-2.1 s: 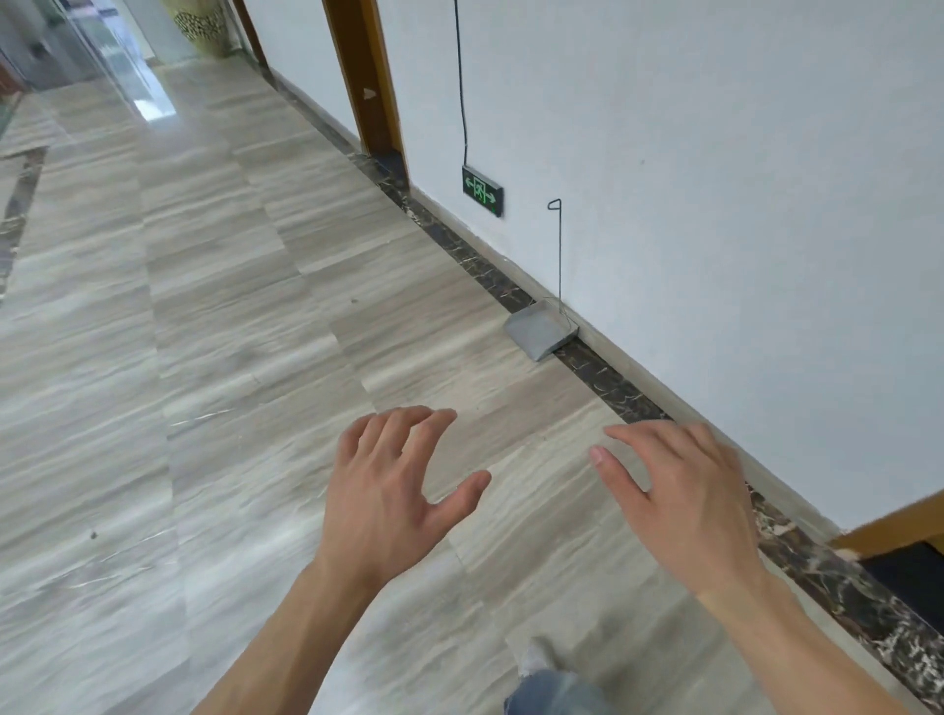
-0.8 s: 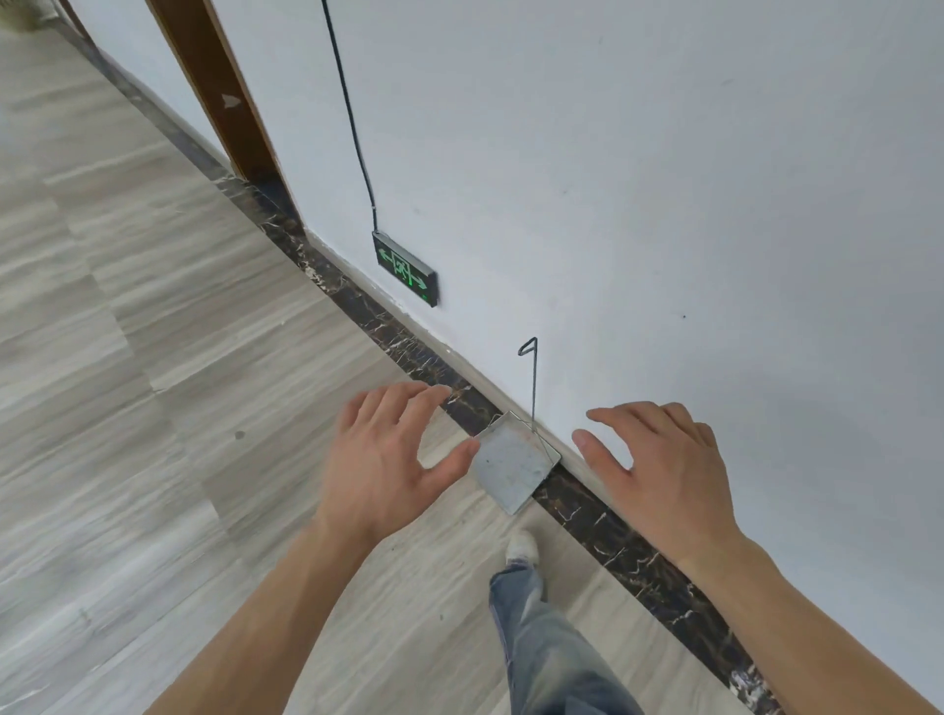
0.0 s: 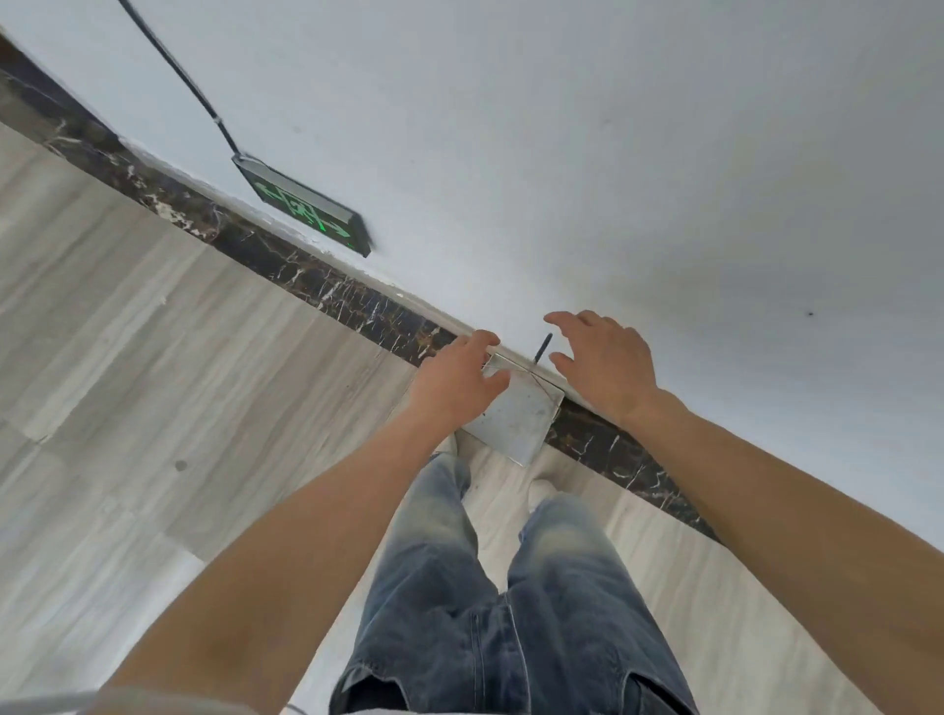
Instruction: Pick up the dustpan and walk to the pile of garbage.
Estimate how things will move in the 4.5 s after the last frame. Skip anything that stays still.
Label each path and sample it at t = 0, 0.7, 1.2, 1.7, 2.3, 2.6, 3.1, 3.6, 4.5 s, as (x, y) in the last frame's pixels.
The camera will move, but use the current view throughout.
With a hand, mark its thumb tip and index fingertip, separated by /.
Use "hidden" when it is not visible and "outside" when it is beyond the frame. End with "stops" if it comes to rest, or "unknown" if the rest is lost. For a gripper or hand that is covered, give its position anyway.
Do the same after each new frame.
long-handled metal dustpan: (516, 416) (510, 417) (515, 480) (624, 654) outside outside outside outside outside
left hand: (506, 371)/(496, 344) (546, 374)/(565, 374) (657, 542)/(694, 566) outside unknown
right hand: (557, 350)/(548, 317) (555, 372)/(557, 346) (708, 529)/(712, 500) outside unknown

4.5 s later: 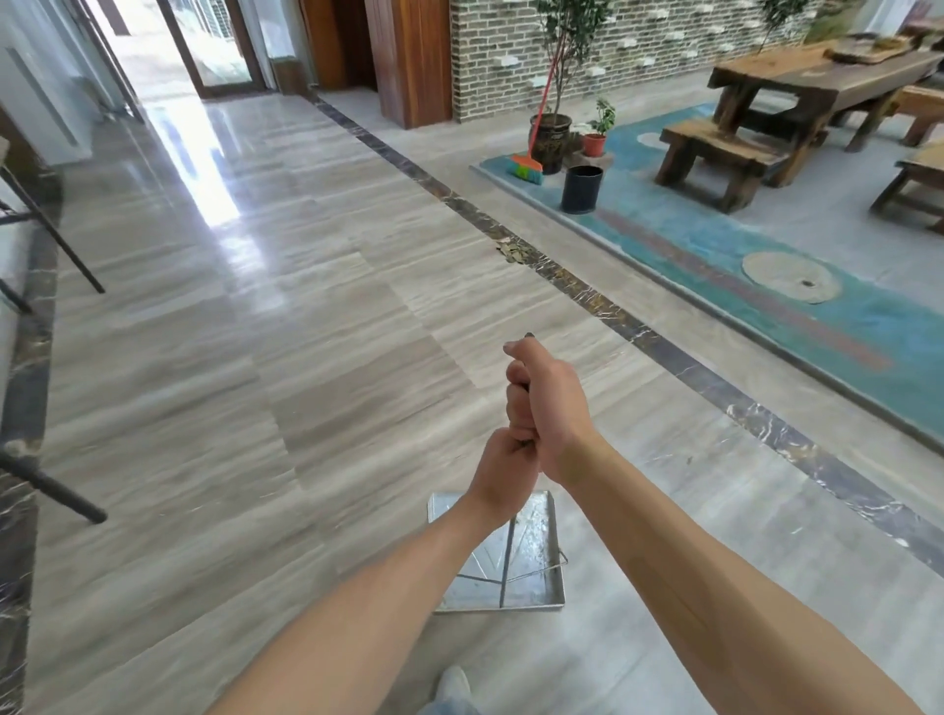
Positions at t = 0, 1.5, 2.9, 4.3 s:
long-handled metal dustpan: (499, 554) (453, 189) (497, 112) (515, 177)
left hand: (534, 448)/(530, 455) (512, 202)/(502, 201) (519, 128)/(512, 128) (516, 190)/(516, 194)
right hand: (507, 350)/(543, 378) (537, 132)/(543, 136) (520, 82)/(527, 78) (520, 166)/(519, 163)

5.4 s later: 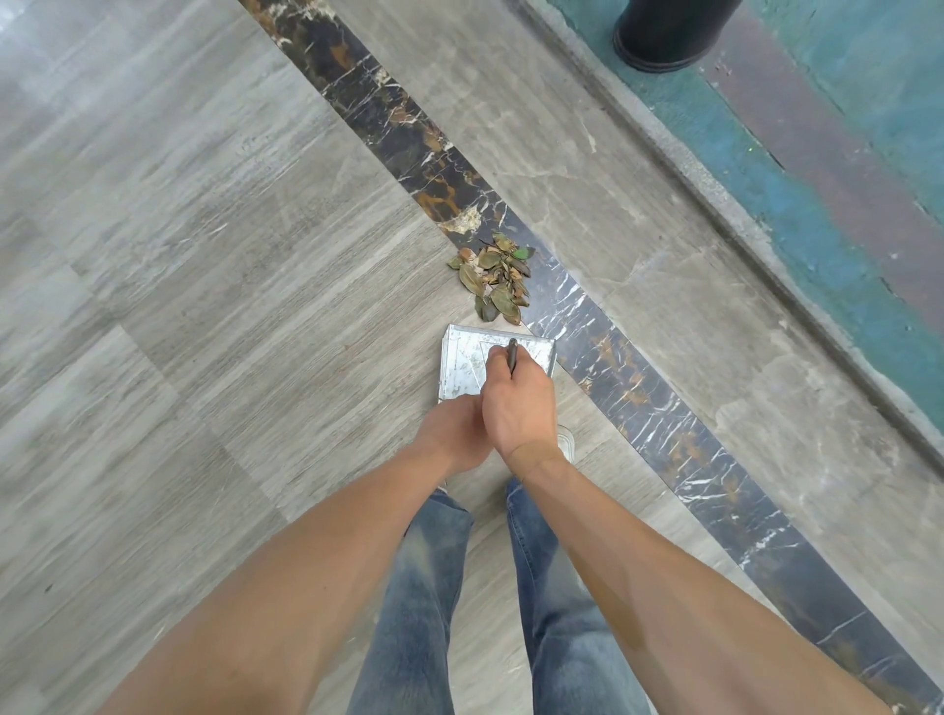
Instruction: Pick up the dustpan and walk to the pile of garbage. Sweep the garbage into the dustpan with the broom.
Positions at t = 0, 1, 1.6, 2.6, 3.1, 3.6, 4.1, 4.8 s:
left hand: (482, 417)/(482, 426) (259, 404)/(273, 359) unknown
right hand: (498, 345)/(497, 374) (394, 325)/(428, 302) unknown

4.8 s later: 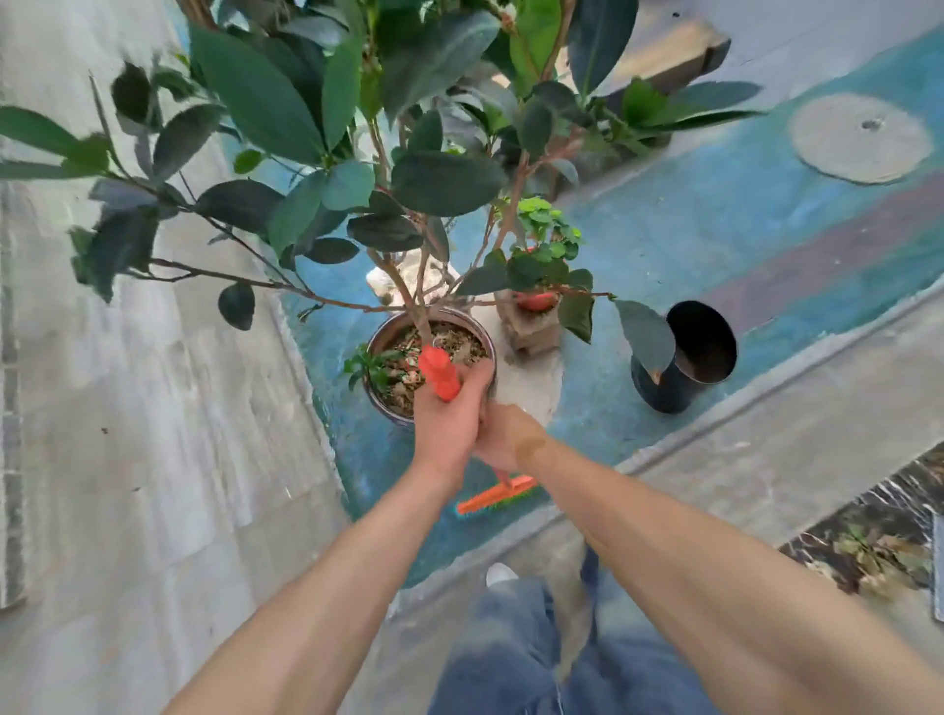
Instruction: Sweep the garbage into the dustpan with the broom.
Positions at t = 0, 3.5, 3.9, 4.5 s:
long-handled metal dustpan: (938, 568) (938, 568) (938, 568) outside
red-orange broom with blue-green bristles: (479, 435) hidden outside outside

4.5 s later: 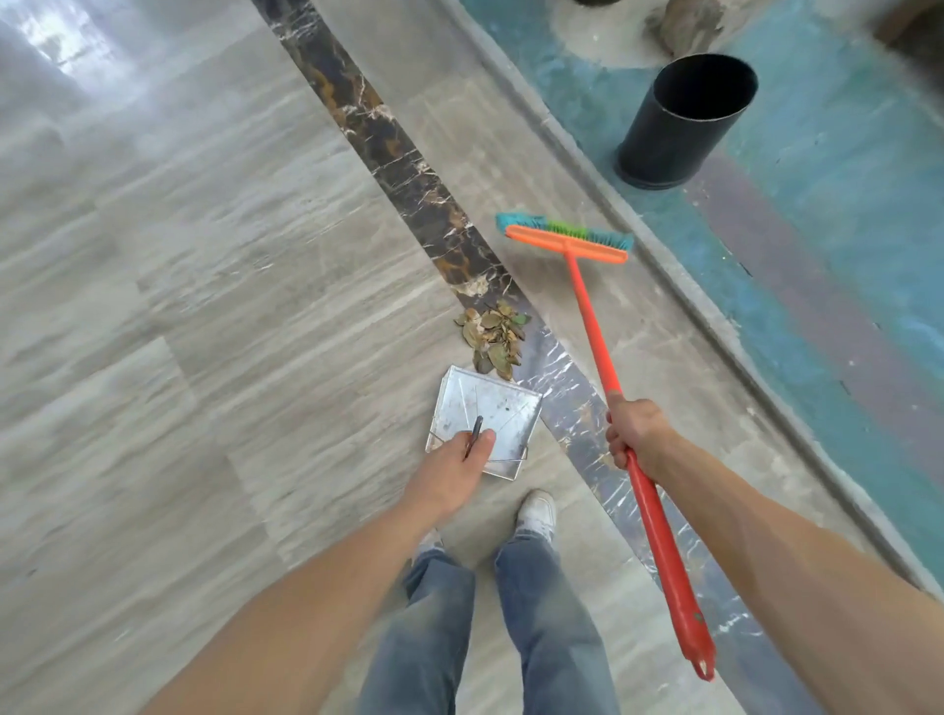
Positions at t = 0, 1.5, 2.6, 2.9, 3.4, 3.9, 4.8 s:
long-handled metal dustpan: (485, 422) (483, 442) (435, 459) (423, 457) (417, 462) (381, 457) (345, 464)
red-orange broom with blue-green bristles: (612, 391) (575, 479) (622, 469) (605, 509) (462, 574) (556, 509) (365, 600)
pile of dry leaves: (494, 336) (494, 361) (450, 455) (440, 456) (433, 461) (404, 443) (373, 454)
left hand: (493, 437)/(477, 449) (461, 375)/(462, 423) (421, 417)/(405, 462) (411, 406)/(392, 452) (393, 417)/(376, 462) (332, 430)/(304, 464) (284, 444)/(246, 472)
right hand: (611, 392)/(604, 424) (582, 522)/(591, 525) (631, 491)/(636, 521) (603, 534)/(610, 572) (496, 646)/(501, 695) (569, 545)/(576, 577) (384, 652)/(393, 697)

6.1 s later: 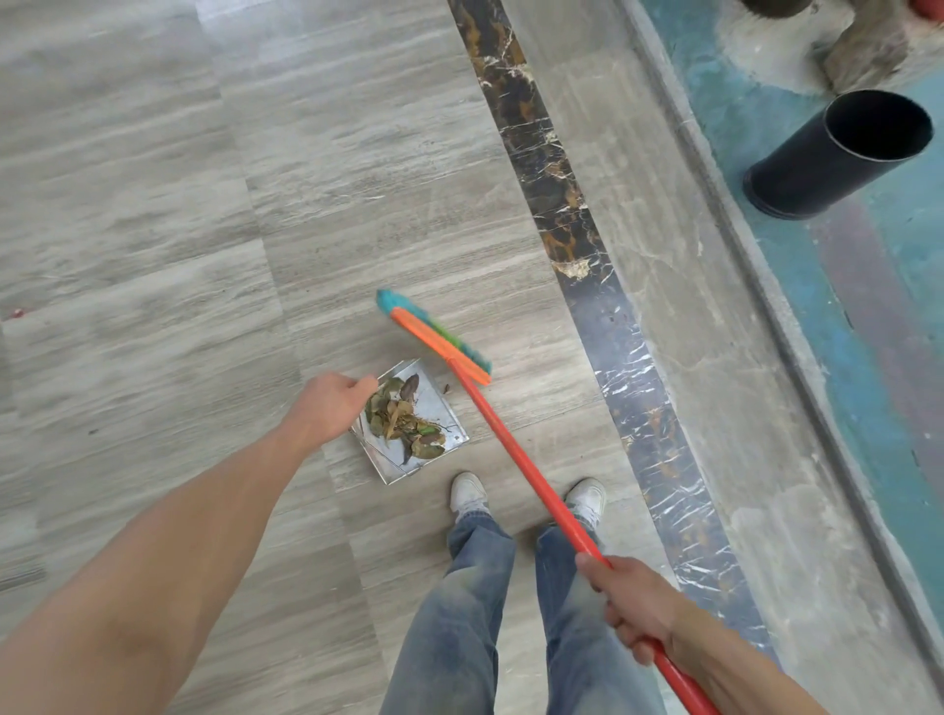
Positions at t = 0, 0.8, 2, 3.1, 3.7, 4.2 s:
long-handled metal dustpan: (407, 422) (398, 437) (392, 438) (517, 262) outside outside
red-orange broom with blue-green bristles: (546, 494) (491, 520) (482, 539) (820, 283) outside outside
pile of dry leaves: (403, 417) (396, 434) (392, 440) (512, 259) outside outside
left hand: (368, 382)/(343, 404) (382, 401)/(351, 424) (380, 414)/(350, 437) (431, 103)/(416, 187) outside outside
right hand: (583, 551)/(591, 580) (505, 558)/(513, 590) (480, 578)/(489, 610) (773, 275)/(785, 269) outside outside

